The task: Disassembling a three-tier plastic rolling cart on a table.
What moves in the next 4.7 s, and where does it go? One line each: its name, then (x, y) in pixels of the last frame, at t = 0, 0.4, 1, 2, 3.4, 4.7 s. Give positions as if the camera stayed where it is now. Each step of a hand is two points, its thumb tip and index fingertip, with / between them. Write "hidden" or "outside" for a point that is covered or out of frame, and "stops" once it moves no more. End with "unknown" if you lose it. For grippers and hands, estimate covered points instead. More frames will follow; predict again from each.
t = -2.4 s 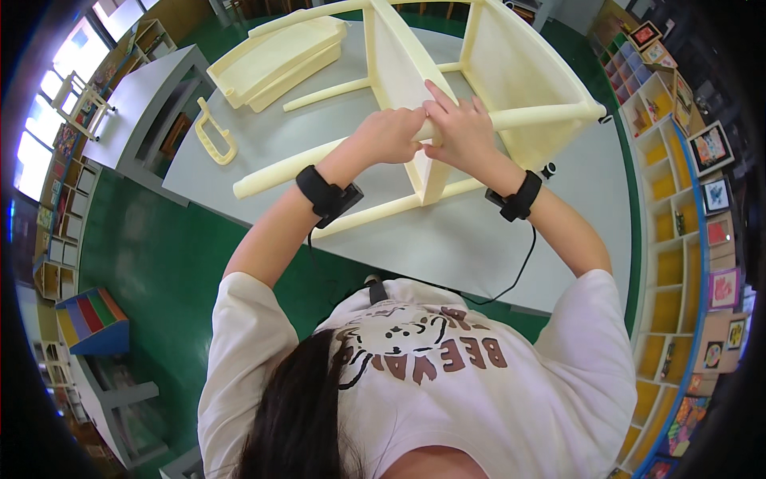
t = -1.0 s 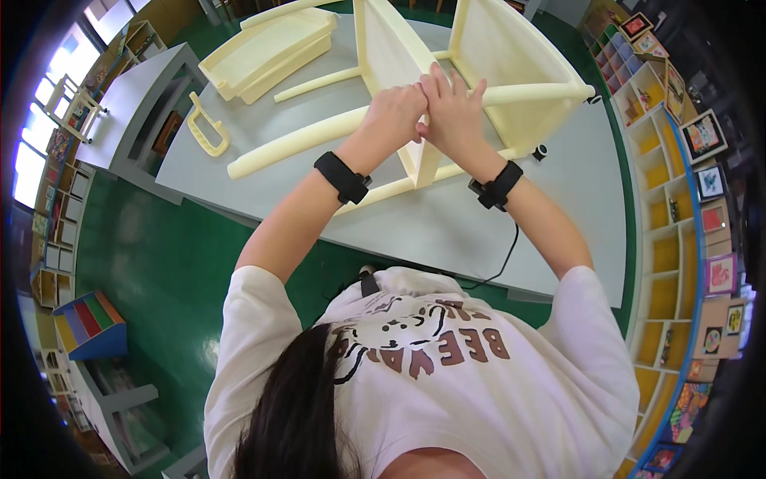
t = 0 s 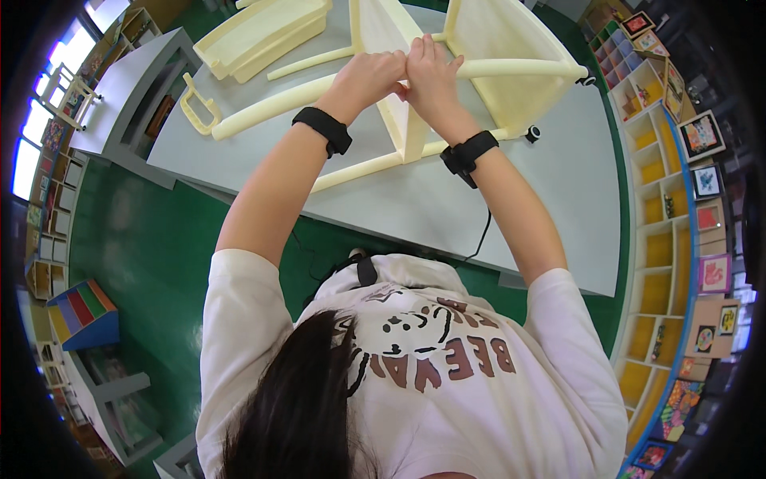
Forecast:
cream plastic cart frame with two trays: (452, 62) (451, 64) (450, 65) (452, 45) (455, 59) (509, 40)
cream plastic pole: (304, 96) (302, 98) (294, 135) (311, 132) (311, 125) (311, 125)
cream plastic pole: (347, 175) (347, 175) (347, 175) (347, 175) (378, 178) (320, 17)
left hand: (404, 87)/(392, 67) (404, 92)/(384, 72) (336, 128)/(342, 116) (346, 141)/(357, 126) (386, 186)/(384, 175) (361, 36)/(370, 20)
right hand: (403, 82)/(419, 45) (406, 82)/(420, 46) (429, 119)/(430, 64) (473, 163)/(484, 135) (421, 165)/(431, 148) (441, 11)/(488, 43)

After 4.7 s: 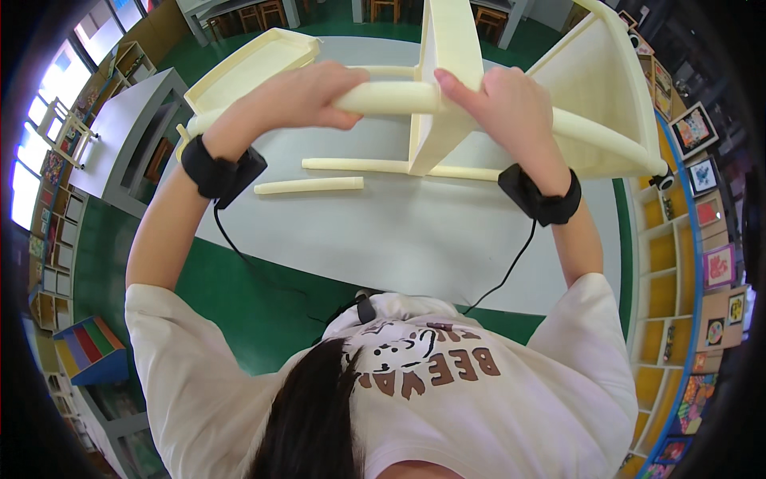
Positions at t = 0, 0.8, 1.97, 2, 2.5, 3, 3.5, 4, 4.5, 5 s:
cream plastic cart frame with two trays: (509, 96) (479, 81) (461, 97) (463, 96) (471, 81) (480, 75) (486, 81) (490, 82) (487, 77) (484, 74)
cream plastic pole: (309, 184) (309, 184) (342, 176) (342, 169) (356, 174) (328, 160) stops
cream plastic pole: (309, 101) (314, 43) hidden hidden (311, 38) (300, 38) (307, 31) (312, 31) (310, 24) (311, 22)
left hand: (355, 112)/(363, 90) (421, 41)/(426, 28) (429, 33)/(439, 25) (428, 32)/(439, 25) (428, 43)/(434, 24) (435, 52)/(429, 26) (437, 46)/(419, 22) (435, 49)/(415, 21) (430, 40)/(412, 16) (425, 36)/(412, 17)
right hand: (439, 79)/(488, 107) (439, 21)/outside (360, 199)/(349, 180) (362, 188)/(352, 169) (379, 177)/(365, 165) (404, 107)/(436, 77) (445, 39)/(454, 9) (432, 47)/(443, 8) (427, 39)/(442, 4) (428, 36)/(440, 4)

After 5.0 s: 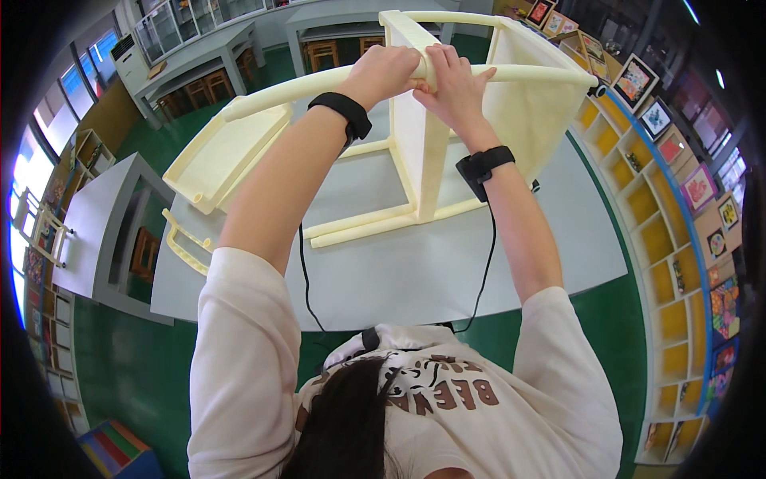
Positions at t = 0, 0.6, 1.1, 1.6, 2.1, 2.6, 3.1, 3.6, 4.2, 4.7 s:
cream plastic pole: (317, 83) (317, 85) (313, 81) (313, 82) (313, 76) (299, 109) (304, 195) (327, 211) (334, 209) (334, 209)
cream plastic pole: (364, 230) (364, 230) (364, 230) (364, 230) (364, 230) (364, 230) (364, 230) (364, 230) (364, 230) (373, 212)
left hand: (421, 83)/(405, 67) (422, 81)/(403, 66) (421, 76)/(400, 63) (425, 81)/(404, 64) (421, 82)/(401, 66) (370, 97)/(365, 80) (338, 193)/(351, 173) (366, 222)/(378, 206) (373, 241)/(379, 213) (371, 240)/(367, 223)
right hand: (423, 83)/(431, 50) (423, 83)/(431, 52) (418, 79)/(427, 47) (427, 81)/(433, 48) (421, 79)/(430, 45) (431, 78)/(446, 41) (455, 194)/(464, 155) (506, 212)/(522, 178) (424, 156)/(445, 138) (485, 203)/(492, 181)

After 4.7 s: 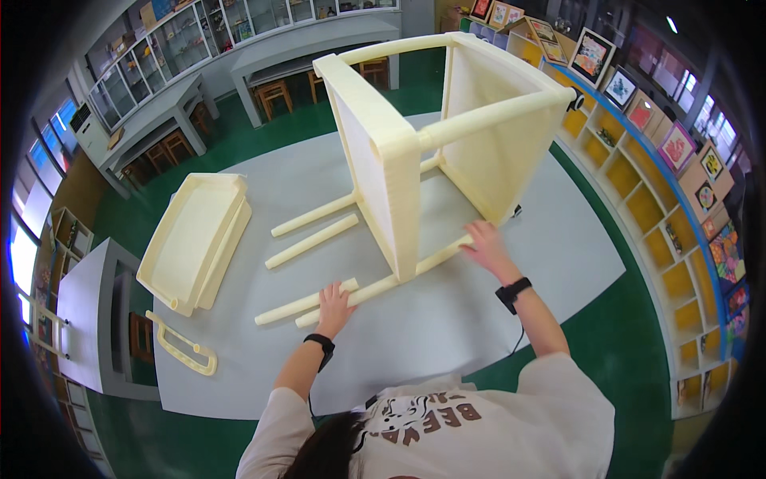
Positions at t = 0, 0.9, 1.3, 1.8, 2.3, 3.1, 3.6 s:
cream plastic cart frame with two trays: (437, 150) (413, 165) (407, 172) (414, 176) (426, 163) (423, 162) (411, 172)
cream plastic pole: (347, 301) (348, 316) (347, 333) (345, 348) (325, 348) (290, 291) (275, 267)
left hand: (355, 304)/(347, 288) (348, 324)/(339, 313) (348, 338)/(340, 326) (339, 349)/(335, 343) (320, 343)/(315, 342) (294, 289)/(286, 285) (286, 263)/(278, 260)
right hand: (465, 245)/(469, 221) (463, 257)/(466, 244) (476, 263)/(474, 256) (490, 271)/(488, 263) (499, 264)/(500, 258) (502, 210)/(499, 204) (506, 188)/(504, 181)

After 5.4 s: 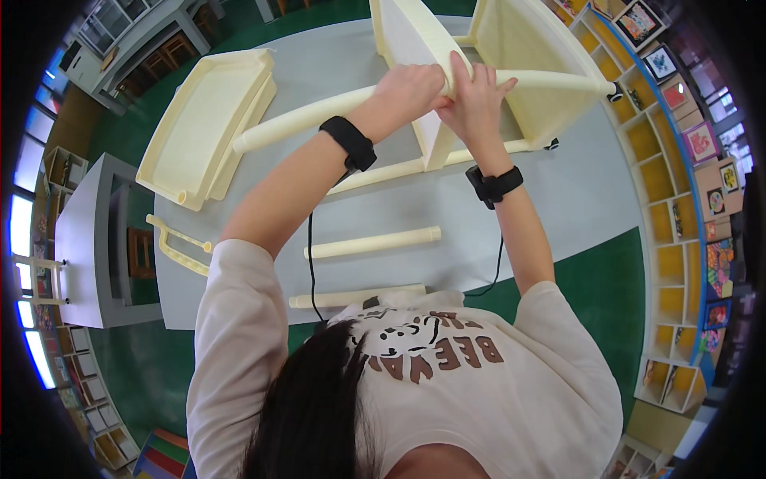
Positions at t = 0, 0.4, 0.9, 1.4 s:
cream plastic pole: (335, 107) (334, 98) (328, 91) (315, 90)
left hand: (447, 101)/(425, 83) (445, 98)/(419, 78) (439, 89)/(419, 70) (424, 84)/(389, 67)
right hand: (448, 92)/(455, 52) (438, 93)/(449, 57) (434, 82)/(447, 51) (439, 78)/(452, 49)

